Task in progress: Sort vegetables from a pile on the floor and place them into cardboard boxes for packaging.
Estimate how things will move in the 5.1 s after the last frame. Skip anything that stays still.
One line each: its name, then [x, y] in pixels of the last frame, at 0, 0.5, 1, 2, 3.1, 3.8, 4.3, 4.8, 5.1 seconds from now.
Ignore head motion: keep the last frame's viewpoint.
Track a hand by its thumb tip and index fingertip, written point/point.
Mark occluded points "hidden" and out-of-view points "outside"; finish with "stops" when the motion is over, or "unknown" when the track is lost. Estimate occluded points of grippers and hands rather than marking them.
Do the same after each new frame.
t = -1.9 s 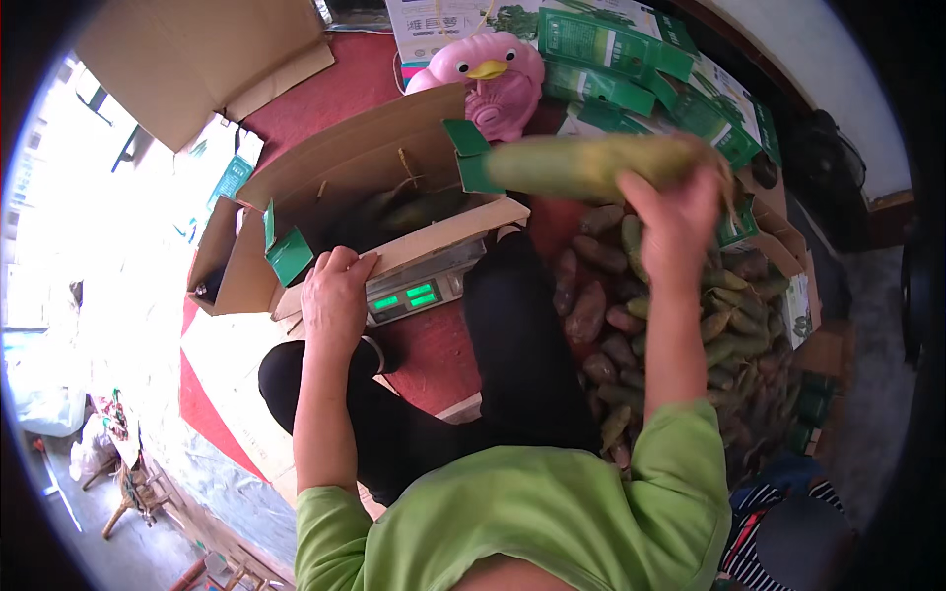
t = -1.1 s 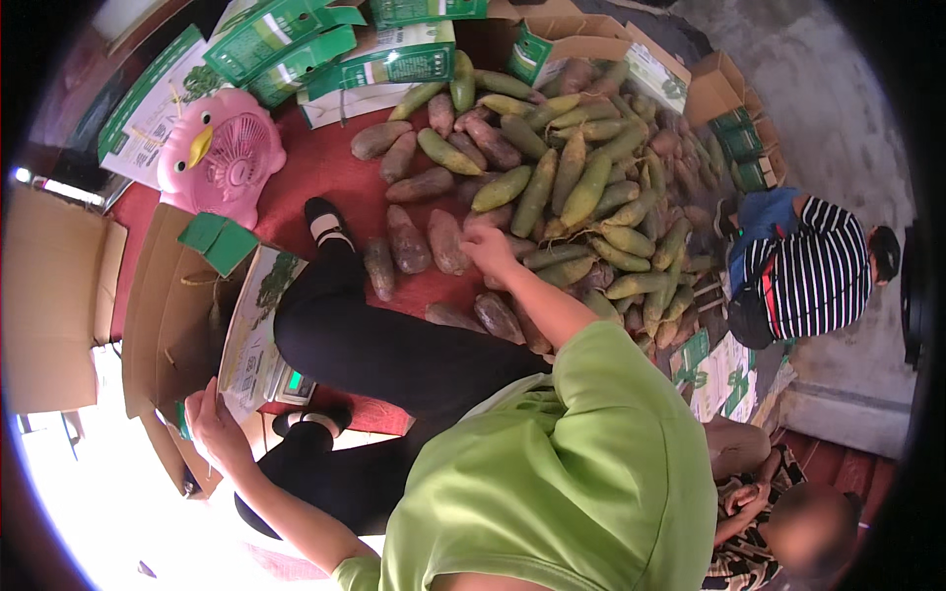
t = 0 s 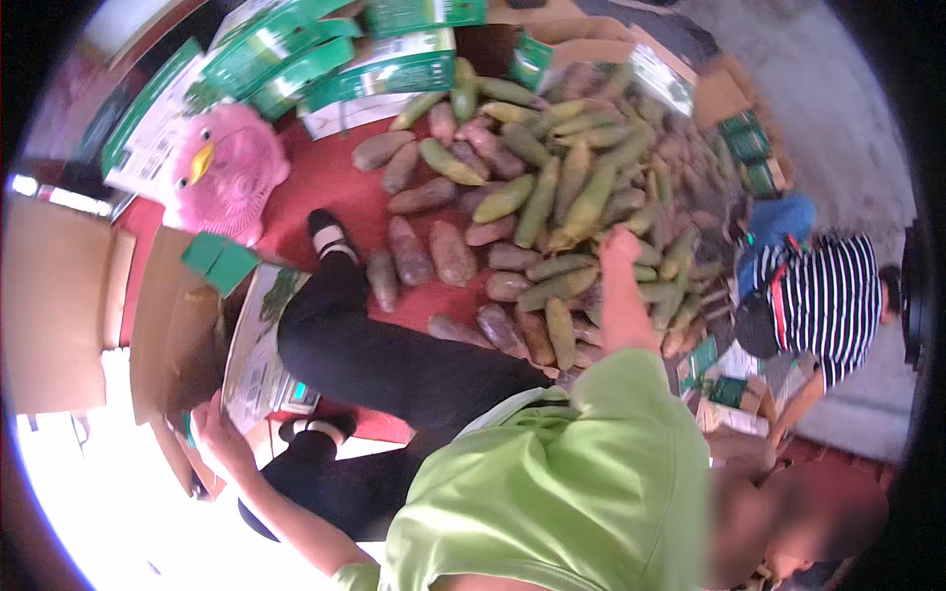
yellow-green radish: [639, 251] [572, 209] [137, 285] [204, 363] hidden hidden hidden hidden hidden
green radish: [559, 287] [559, 287] [559, 287] [559, 287] [559, 287] [559, 287] [559, 287] [559, 287] [518, 285]
left hand: [220, 413]/[216, 396] [233, 410]/[225, 396] [232, 407]/[227, 401] [231, 413]/[223, 404] [193, 419]/[184, 411] [189, 416]/[185, 407] [188, 412]/[183, 403] [219, 388]/[215, 382] [229, 413]/[226, 412]
right hand: [610, 232]/[608, 235] [619, 145]/[610, 144] [153, 154]/[146, 177] [186, 275]/[185, 266] [463, 306]/[463, 304] [498, 303]/[498, 301] [584, 269]/[591, 274] [616, 267]/[623, 259] [533, 263]/[554, 246]

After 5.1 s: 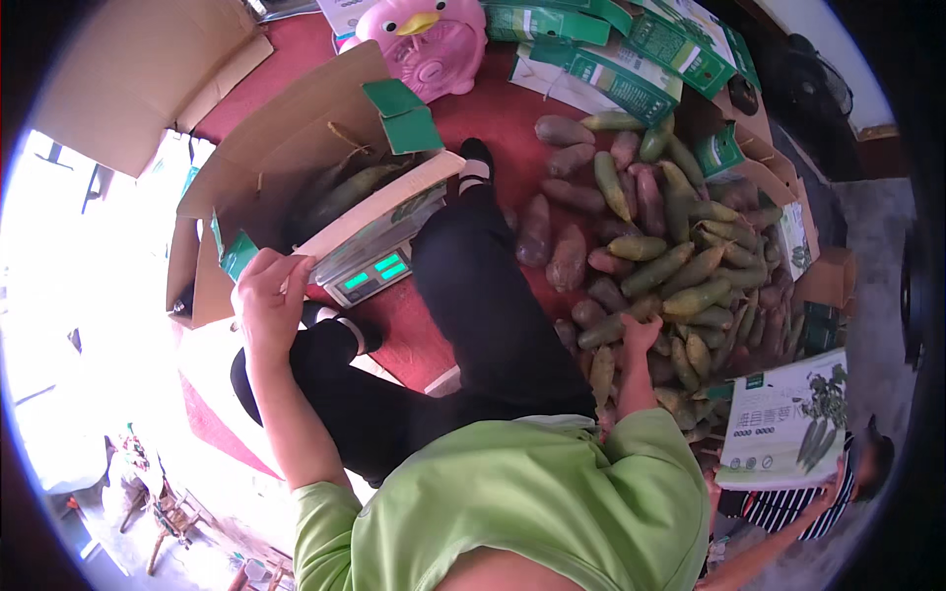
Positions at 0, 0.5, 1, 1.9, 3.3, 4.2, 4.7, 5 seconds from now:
green radish: [616, 325] [540, 173] [289, 185] hidden hidden hidden hidden hidden
left hand: [308, 262]/[304, 259] [313, 261]/[305, 261] [307, 261]/[303, 259] [189, 250]/[196, 240] [167, 265]/[178, 252] [169, 266]/[178, 255] [268, 290]/[270, 274] [413, 319]/[410, 313]
right hand: [626, 314]/[648, 312] [584, 179]/[635, 135] [321, 190]/[292, 159] [569, 282]/[575, 281] [554, 299]/[554, 296] [556, 294]/[556, 293] [558, 167]/[557, 146] [208, 385]/[200, 365]

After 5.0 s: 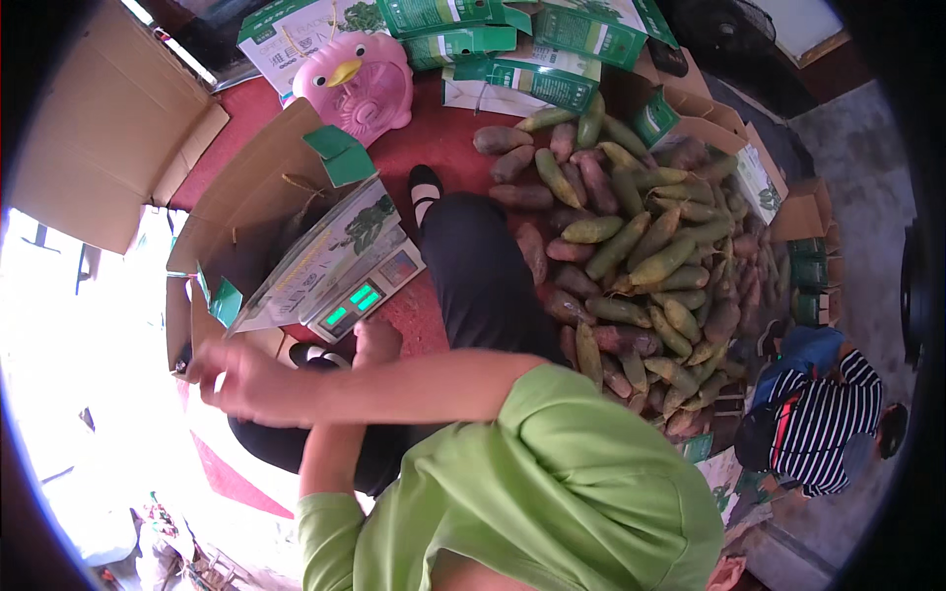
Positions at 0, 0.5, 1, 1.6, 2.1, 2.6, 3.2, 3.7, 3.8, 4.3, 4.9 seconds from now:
yellow-green radish: [588, 355] [588, 355] [588, 355] [588, 355] [588, 355] [581, 370] [483, 150] [267, 201] [282, 219] [308, 208] [308, 208]
left hand: [389, 340]/[386, 335] [429, 357]/[425, 351] [432, 356]/[429, 354] [172, 312]/[167, 301] [165, 325]/[164, 317] [175, 314]/[174, 307] [276, 319]/[272, 313] [261, 312]/[258, 307] [255, 313]/[253, 306] [174, 312]/[174, 303] [193, 289]/[219, 297]
right hand: [202, 397]/[195, 383] [261, 420]/[256, 409] [275, 411]/[264, 402] [560, 215]/[562, 206] [579, 345]/[595, 327] [577, 349]/[595, 326] [533, 154]/[565, 113] [274, 219]/[251, 182] [275, 223]/[252, 185] [356, 75]/[354, 87] [361, 118]/[364, 129]

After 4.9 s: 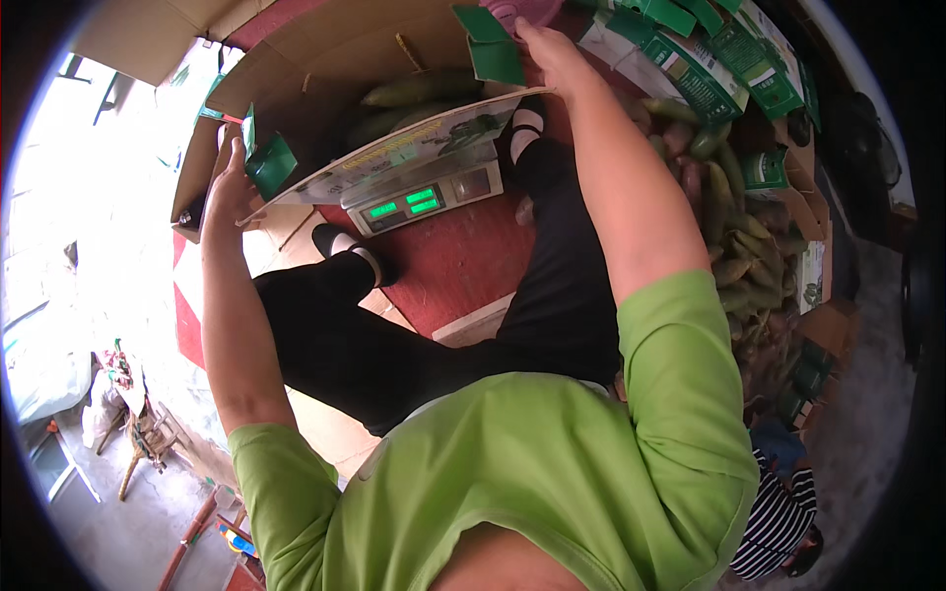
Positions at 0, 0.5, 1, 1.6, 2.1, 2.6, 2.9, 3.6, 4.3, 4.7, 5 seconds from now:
green and white cardboard box: [377, 106] [376, 110] [380, 98] [235, 192] [277, 359] [329, 425] [321, 417] hidden hidden hidden hidden
left hand: [236, 138]/[263, 153] [233, 139]/[248, 148] [223, 146]/[258, 155] [145, 293]/[184, 267] [236, 456]/[250, 435] [225, 433]/[234, 413] [192, 402]/[191, 379] [418, 190]/[418, 163] [416, 195]/[418, 169] stops
right hand: [516, 20]/[509, 32] [507, 19]/[502, 30] [506, 5]/[501, 24] [312, 1]/[338, 4] [247, 301]/[252, 268] [262, 342]/[271, 339] [213, 175]/[214, 154] [657, 34]/[663, 30] outside [725, 14]/[726, 21] [764, 105]/[765, 113]

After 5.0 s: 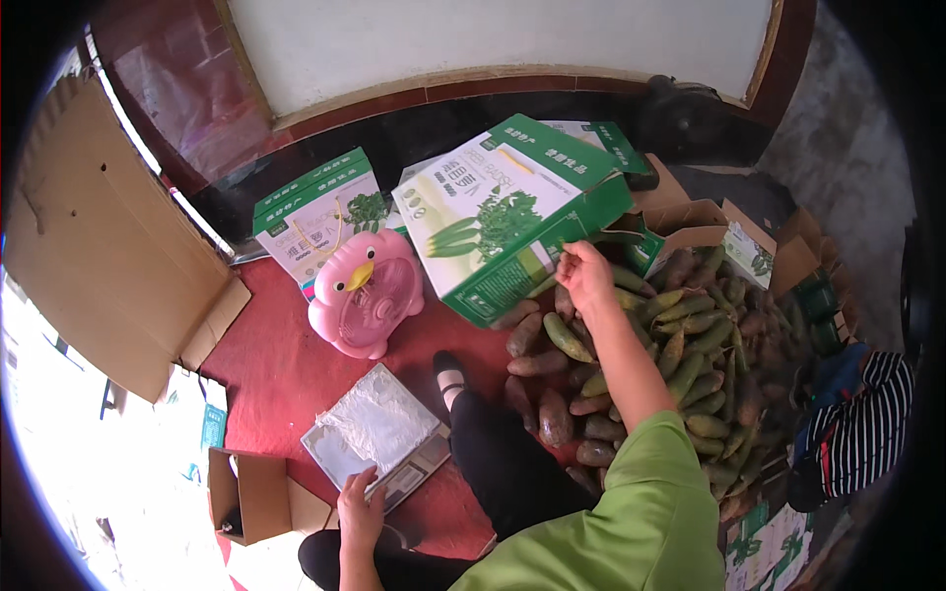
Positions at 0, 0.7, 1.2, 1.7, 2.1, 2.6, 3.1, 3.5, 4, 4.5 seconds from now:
green and white cardboard box: [510, 214] [559, 343] [420, 365] [293, 428] [304, 436] [328, 441] [327, 431] [333, 433] stops
left hand: [382, 489]/[374, 472] [370, 495]/[362, 477] [328, 493]/[294, 468] [259, 513]/[201, 501] [290, 512]/[279, 498] [342, 488]/[343, 478] [351, 485]/[351, 474] [356, 487]/[355, 477] [347, 507]/[343, 485] [322, 511]/[320, 494]
right hand: [568, 244]/[572, 250] [623, 303]/[631, 313] [580, 347]/[584, 337] [384, 412]/[366, 403] [390, 388]/[375, 378] [407, 382]/[402, 376] [402, 378]/[403, 367] [454, 375]/[450, 362] [542, 449]/[537, 444] [552, 474]/[547, 469]

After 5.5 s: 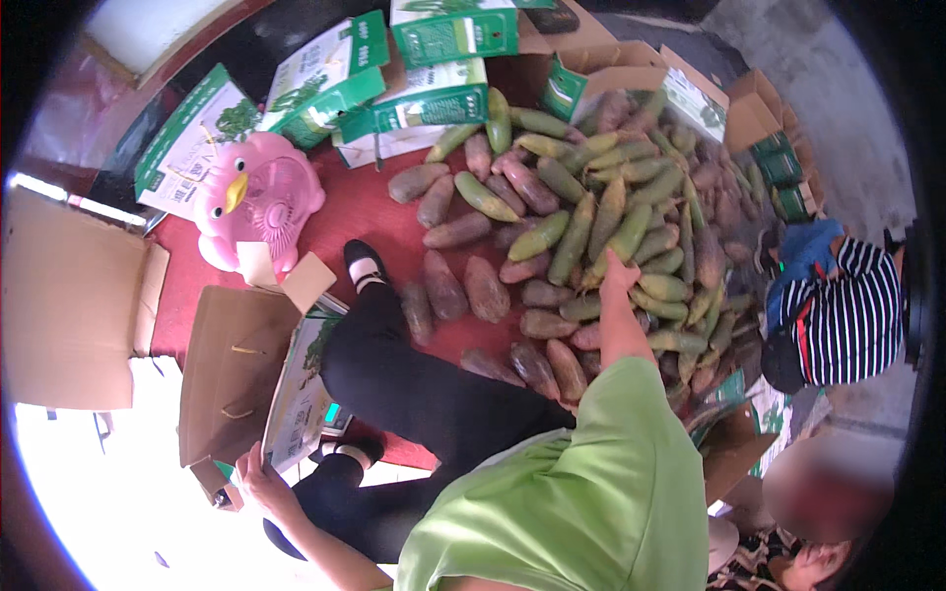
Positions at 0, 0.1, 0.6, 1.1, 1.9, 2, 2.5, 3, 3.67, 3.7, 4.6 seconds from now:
large green radish: [624, 239] [628, 238] [618, 241] [365, 213] [258, 388] [261, 391] hidden hidden hidden hidden hidden
dull green radish: [582, 307] [582, 307] [582, 307] [582, 307] [582, 307] [582, 307] [582, 307] [582, 307] [468, 336] [469, 336] [474, 331]
left hand: [263, 463]/[255, 446] [265, 463]/[257, 445] [271, 461]/[263, 445] [277, 454]/[269, 436] [262, 434]/[258, 425] [264, 437]/[258, 425] [262, 440]/[259, 429] [256, 441]/[250, 425] [250, 440]/[246, 428] [250, 440]/[246, 427] [262, 452]/[256, 431]
right hand: [608, 249]/[627, 256] [609, 246]/[628, 253] [615, 241]/[613, 250] [456, 221]/[447, 181] [280, 379]/[268, 358] [282, 382]/[269, 365] [210, 419]/[190, 403] [464, 332]/[463, 324] [517, 353]/[513, 347] [518, 352]/[514, 346] [610, 300]/[613, 281]

